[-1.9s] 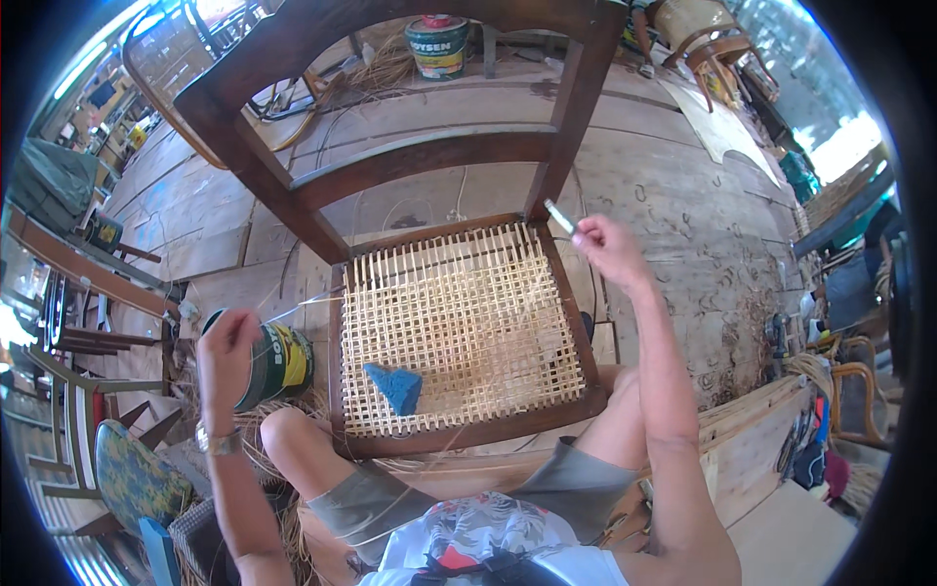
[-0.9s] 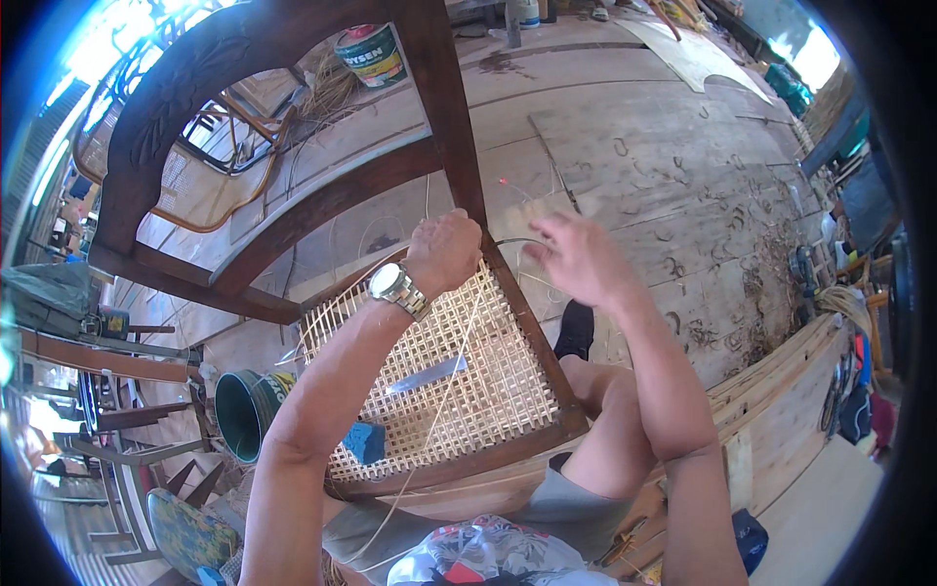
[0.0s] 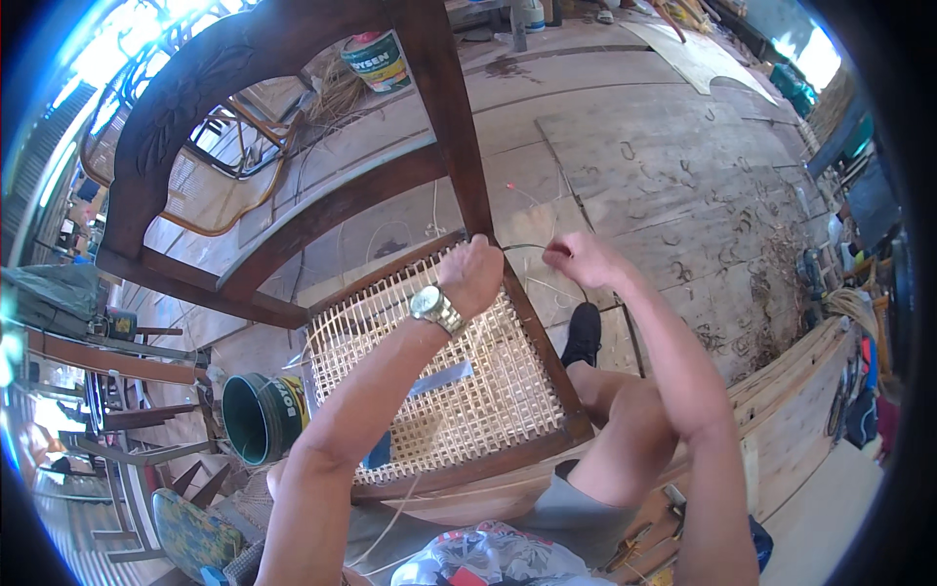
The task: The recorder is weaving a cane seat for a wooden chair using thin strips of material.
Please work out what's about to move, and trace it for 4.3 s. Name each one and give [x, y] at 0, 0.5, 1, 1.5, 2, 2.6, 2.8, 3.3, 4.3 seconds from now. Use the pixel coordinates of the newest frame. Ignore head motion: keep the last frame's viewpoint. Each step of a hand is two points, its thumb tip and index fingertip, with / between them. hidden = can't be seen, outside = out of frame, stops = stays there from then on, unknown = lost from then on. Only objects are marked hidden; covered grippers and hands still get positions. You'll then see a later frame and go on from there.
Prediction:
long thin cane strip: [410, 491] [459, 368] [450, 374] [458, 365] [472, 349] [483, 353] [477, 348] [467, 354] [479, 327]
right hand: [546, 258]/[553, 256] [522, 291]/[507, 289] [517, 292]/[508, 294] [520, 300]/[513, 300] [518, 304]/[499, 295] [525, 295]/[507, 296] [525, 296]/[506, 297] [515, 286]/[500, 296] [509, 294]/[497, 293]

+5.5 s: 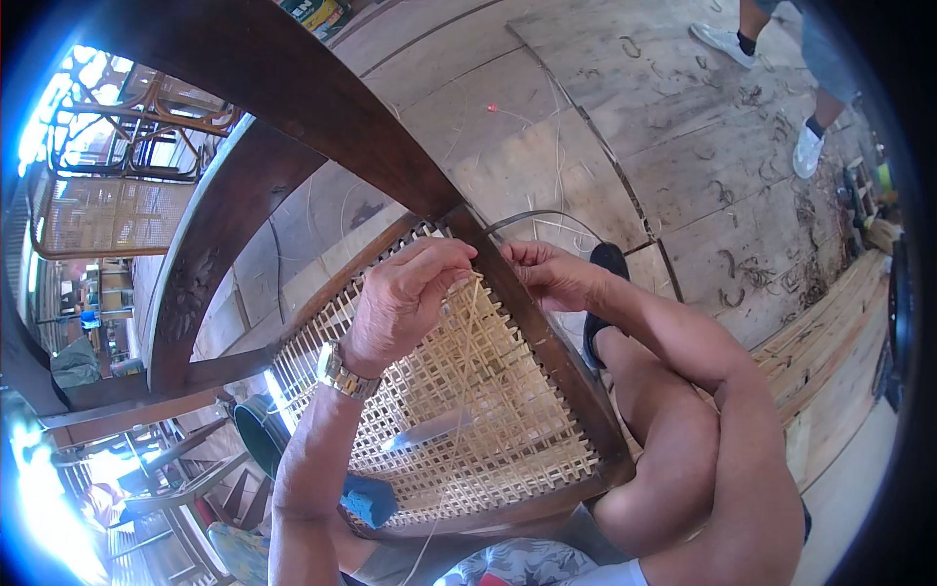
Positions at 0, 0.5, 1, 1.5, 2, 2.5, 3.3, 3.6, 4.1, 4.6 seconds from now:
long thin cane strip: [473, 344] [474, 348] [469, 363] [467, 369] [471, 367] [466, 285] [414, 293] [271, 341] [297, 342] [556, 269]
left hand: [460, 277]/[464, 264] [470, 282]/[470, 274] [477, 278]/[477, 266] [481, 284]/[478, 275] [481, 292]/[480, 282] [345, 353]/[334, 342] [100, 463]/[94, 453] [85, 444]/[89, 435] [149, 394]/[155, 398] [347, 297]/[333, 292]
right hand: [506, 273]/[496, 266] [511, 272]/[490, 271] [509, 271]/[487, 267] [510, 273]/[484, 268] [516, 260]/[509, 266] [665, 183]/[657, 185] [680, 219]/[686, 222] [522, 242]/[521, 260] [585, 217]/[581, 209] [722, 257]/[731, 241]

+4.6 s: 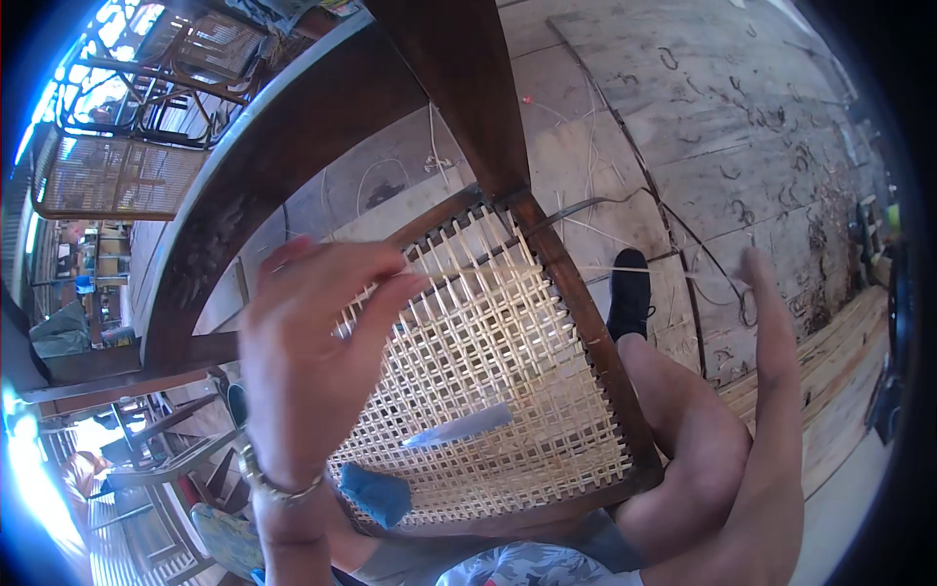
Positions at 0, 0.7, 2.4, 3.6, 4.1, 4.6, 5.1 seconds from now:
long thin cane strip: [586, 268] [503, 298] outside [839, 369] [819, 345] [832, 367] [884, 360]
left hand: [398, 278]/[383, 269] [535, 286]/[531, 254] [490, 330]/[491, 281] [715, 352]/[703, 329] [711, 350]/[711, 294] [726, 363]/[718, 351] [765, 410]/[771, 386]
right hand: [734, 272]/[744, 258] [592, 261]/[590, 259] [844, 460]/[857, 442] unknown

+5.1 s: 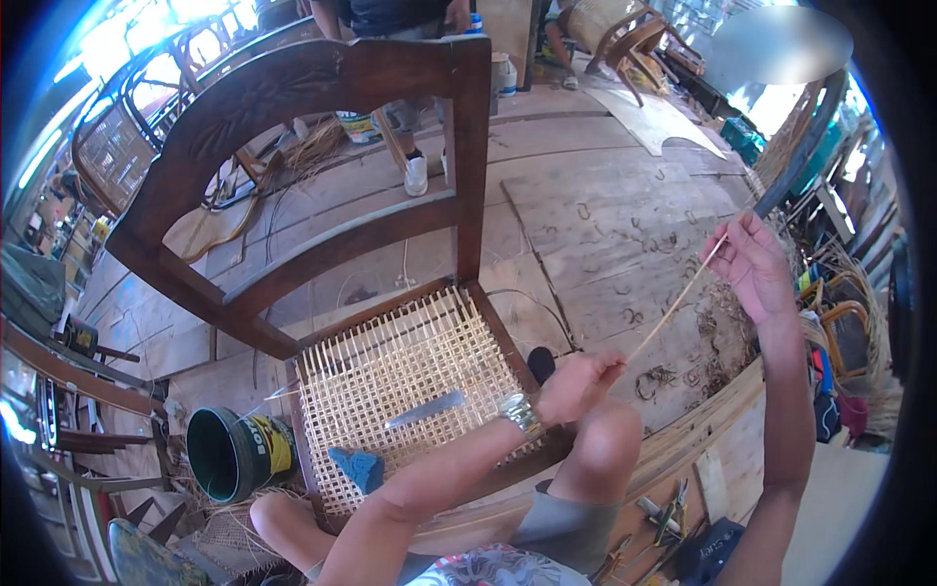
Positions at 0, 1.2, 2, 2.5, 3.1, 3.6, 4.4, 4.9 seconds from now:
long thin cane strip: [674, 303] [553, 368] [550, 362] [549, 368] [547, 367] [547, 367] [548, 378] hidden
left hand: [620, 370]/[621, 360] [395, 294]/[380, 306] stops
right hand: [734, 221]/[729, 217] [490, 340]/[476, 332] [490, 323]/[476, 317] [486, 330]/[474, 323] [488, 324]/[478, 321] [487, 324]/[477, 319] [488, 339]/[476, 331] [535, 315]/[518, 317]

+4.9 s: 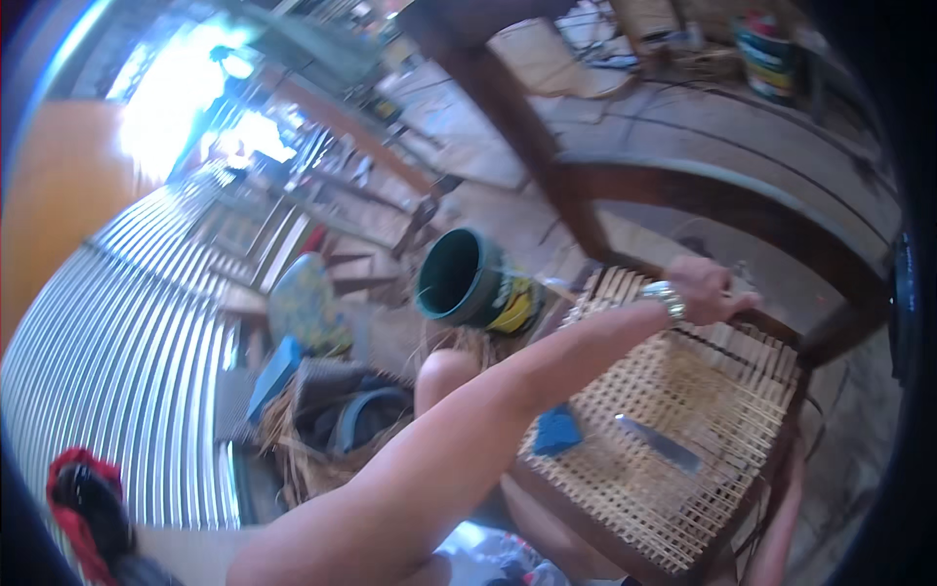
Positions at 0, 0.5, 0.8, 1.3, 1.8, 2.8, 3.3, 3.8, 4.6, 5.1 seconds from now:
long thin cane strip: hidden hidden hidden hidden [747, 501] [736, 501] [754, 493] [739, 506] [739, 514] [773, 403]
left hand: [753, 300]/[719, 296] [736, 299]/[699, 295] [735, 296]/[699, 291] [734, 299]/[697, 295] [726, 292]/[700, 280] [722, 288]/[694, 277] [722, 291]/[693, 279] [723, 289]/[694, 278] [767, 414]/[768, 378] [342, 195]/[349, 187]
right hand: [792, 426]/[780, 411] [768, 418]/[755, 405] [768, 411]/[755, 399] [780, 411]/[771, 401] [762, 409]/[760, 394] [754, 405]/[755, 392] [753, 417]/[749, 403] [755, 407]/[753, 395] [754, 404]/[753, 399] [785, 420]/[778, 428]

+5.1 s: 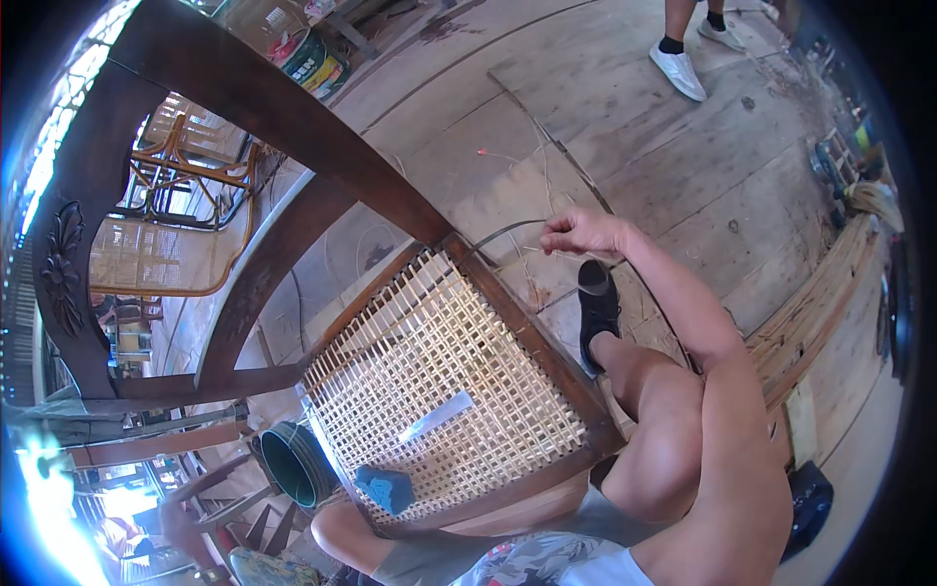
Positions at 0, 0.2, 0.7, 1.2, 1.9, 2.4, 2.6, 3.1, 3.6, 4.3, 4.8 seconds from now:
long thin cane strip: [505, 264] [506, 257] [648, 235] [402, 359] [462, 276] [360, 385] [333, 409] [318, 461] [302, 470] [284, 441] [272, 423]
left hand: [182, 488]/[180, 479] [185, 524]/[182, 513] [417, 320]/[418, 324] [206, 520]/[207, 517] [427, 315]/[420, 314] [236, 501]/[230, 503] [202, 515]/[200, 515] [508, 388]/[519, 357] [406, 326]/[426, 316] [315, 386]/[320, 389] [320, 380]/[329, 379]
right hand: [541, 249]/[550, 256] [551, 241]/[558, 242] [744, 206]/[748, 198] [536, 276]/[534, 265] [549, 252]/[552, 252] [497, 280]/[485, 279] [522, 257]/[507, 253] [491, 257]/[486, 265] [480, 265]/[480, 264] [448, 374]/[428, 339] [403, 477]/[371, 469]

